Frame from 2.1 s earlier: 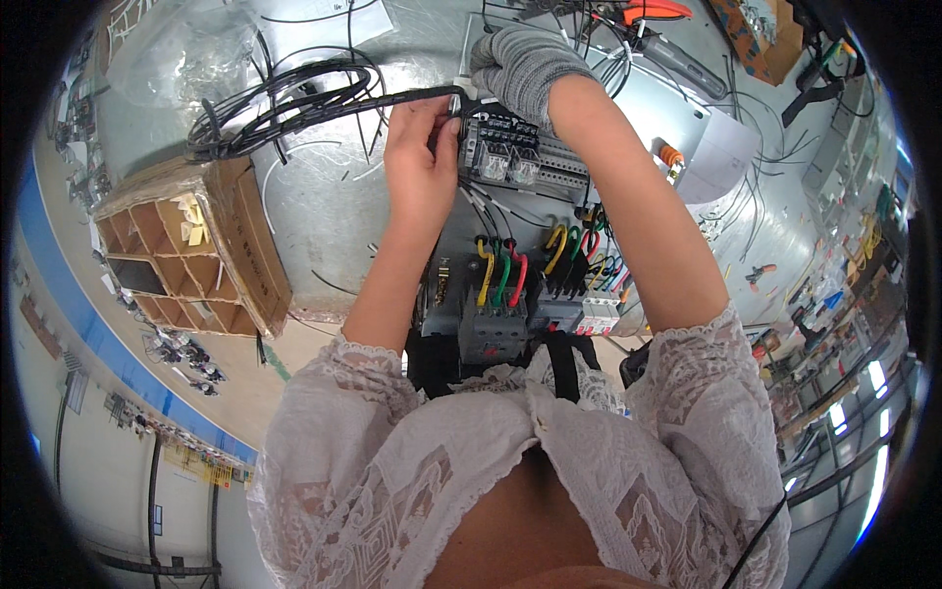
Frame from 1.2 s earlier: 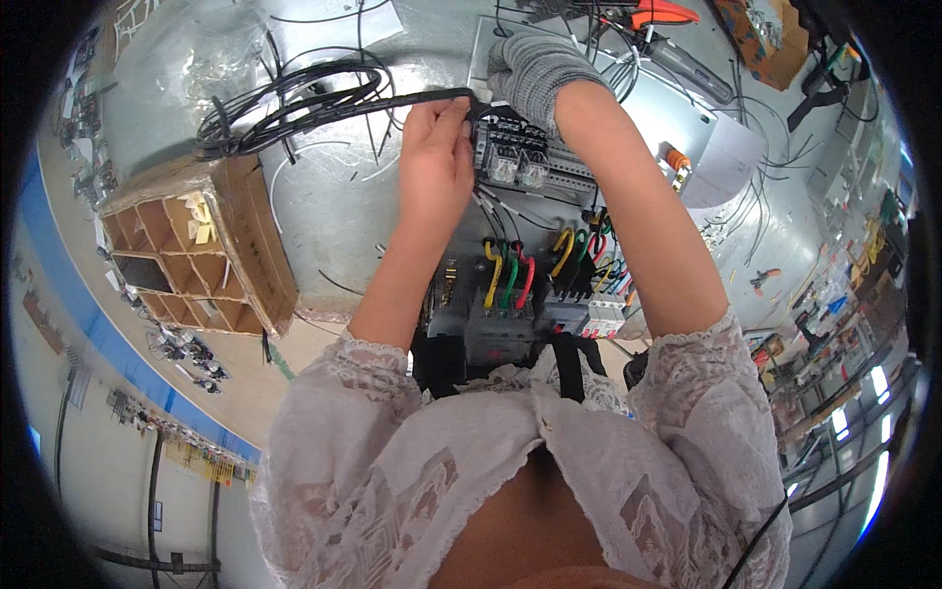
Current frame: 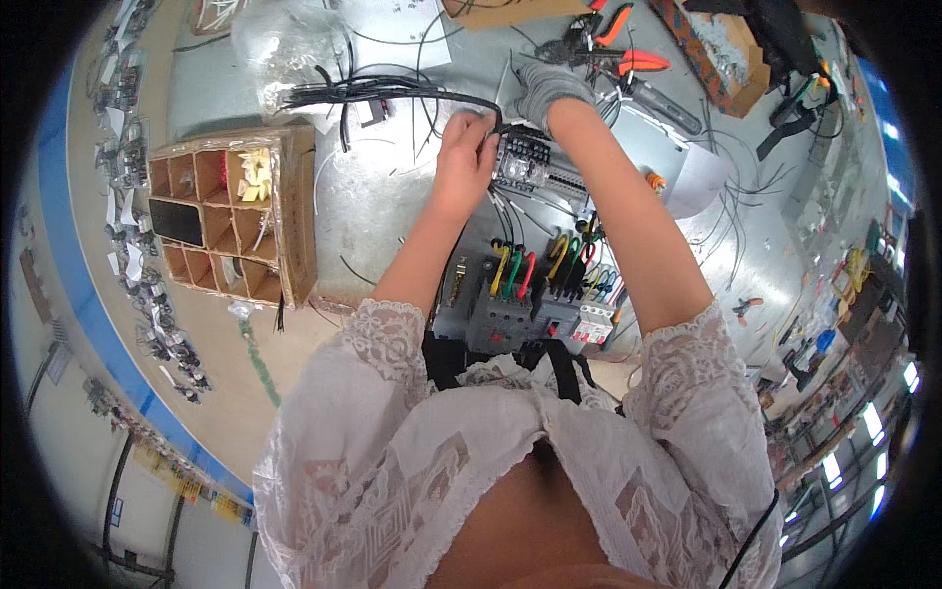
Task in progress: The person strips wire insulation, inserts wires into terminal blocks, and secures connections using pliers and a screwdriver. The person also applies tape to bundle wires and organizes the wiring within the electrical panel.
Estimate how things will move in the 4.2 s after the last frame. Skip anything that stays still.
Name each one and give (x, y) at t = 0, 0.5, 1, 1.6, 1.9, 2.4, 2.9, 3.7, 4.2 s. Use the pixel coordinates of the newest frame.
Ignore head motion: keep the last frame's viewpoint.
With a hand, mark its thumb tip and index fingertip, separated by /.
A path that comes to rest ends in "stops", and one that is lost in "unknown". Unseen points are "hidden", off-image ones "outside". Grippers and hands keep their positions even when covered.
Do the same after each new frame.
coiled black cable bundle: (361, 91) (361, 91) (257, 108) (252, 84) (311, 34) (341, 46) (327, 54) stops
left hand: (493, 138)/(494, 119) (452, 117)/(447, 93) (188, 131)/(233, 74) (127, 119)/(179, 68) (187, 46)/(244, 5) (337, 81)/(330, 65) (468, 105)/(463, 100) (414, 149)/(416, 143) (409, 119)/(405, 121)
right hand: (514, 106)/(527, 80) (493, 104)/(497, 91) (497, 97)/(497, 78) (486, 92)/(493, 68) (445, 49)/outside (611, 319)/(613, 305) (607, 294)/(609, 282) (671, 280)/(669, 272) (621, 257)/(618, 248)

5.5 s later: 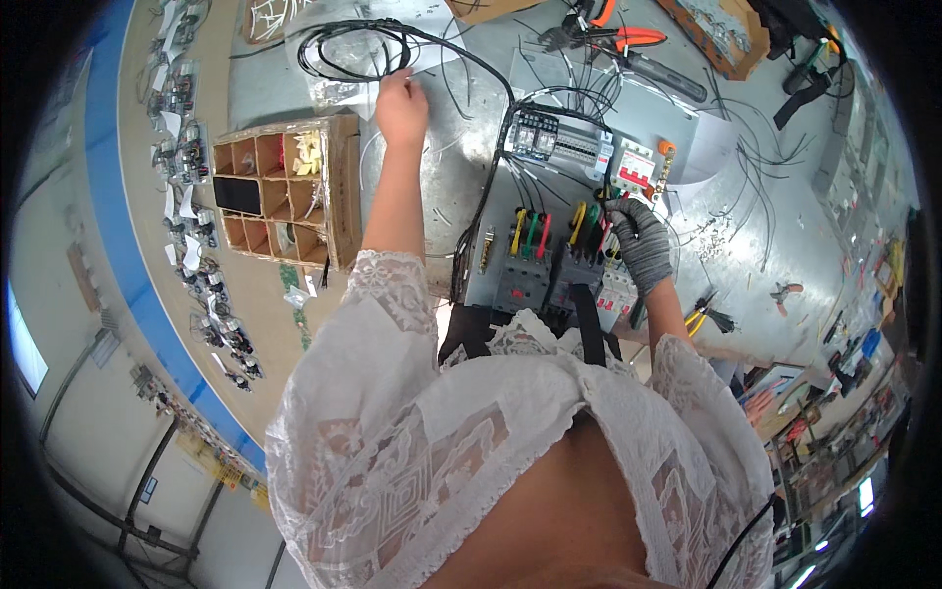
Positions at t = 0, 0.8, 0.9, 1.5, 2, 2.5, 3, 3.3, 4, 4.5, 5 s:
coiled black cable bundle: (355, 52) (350, 70) (350, 70) (350, 70) (350, 70) (369, 50) (393, 41) (443, 33) (425, 38) stops
open cardboard box of black ties: (493, 6) (493, 6) (493, 6) (493, 6) (493, 6) (493, 6) outside outside outside hidden hidden
left hand: (412, 84)/(407, 75) (432, 142)/(432, 142) (434, 149)/(435, 149) (543, 231)/(542, 229) (384, 143)/(373, 130) (385, 100)/(374, 96) (373, 65)/(365, 71) (422, 62)/(419, 64) (524, 39)/(526, 35) (479, 106)/(480, 98) (491, 99)/(493, 88)
right hand: (615, 215)/(612, 208) (608, 217)/(604, 209) (605, 217)/(601, 209) (544, 203)/(548, 189) (730, 290)/(729, 291) (709, 220)/(713, 207) outside outside outside outside (615, 17)/(612, 11)

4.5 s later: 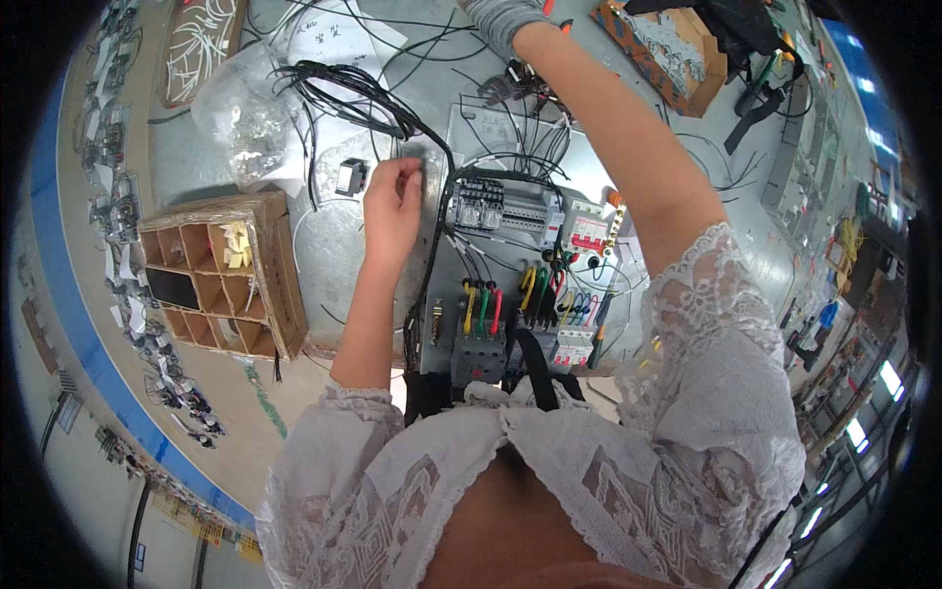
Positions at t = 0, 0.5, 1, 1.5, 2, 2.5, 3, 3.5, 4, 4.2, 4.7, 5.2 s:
coiled black cable bundle: (350, 97) (350, 97) (345, 95) (348, 98) (349, 97) (350, 100) (352, 103) (354, 105) (369, 109) (369, 113) (387, 119) (404, 122)
thin black wire: hidden hidden (537, 143) (528, 144) (509, 145) (506, 140) (508, 143) (504, 140) (499, 155) (487, 152) (493, 149) hidden
left hand: (415, 176)/(415, 166) (427, 164)/(429, 151) (449, 177)/(449, 164) (453, 180)/(446, 160) (453, 175)/(449, 158) stops
right hand: (497, 10)/outside (568, 63)/(564, 55) (581, 157)/(578, 143) (570, 140)/(575, 119) (549, 139)/(545, 126) (562, 125)/(560, 121) (567, 127)/(570, 122) (555, 138)/(552, 120) (529, 145)/(527, 131) (513, 142)/(511, 128) (529, 144)/(523, 135) (504, 147)/(499, 142)

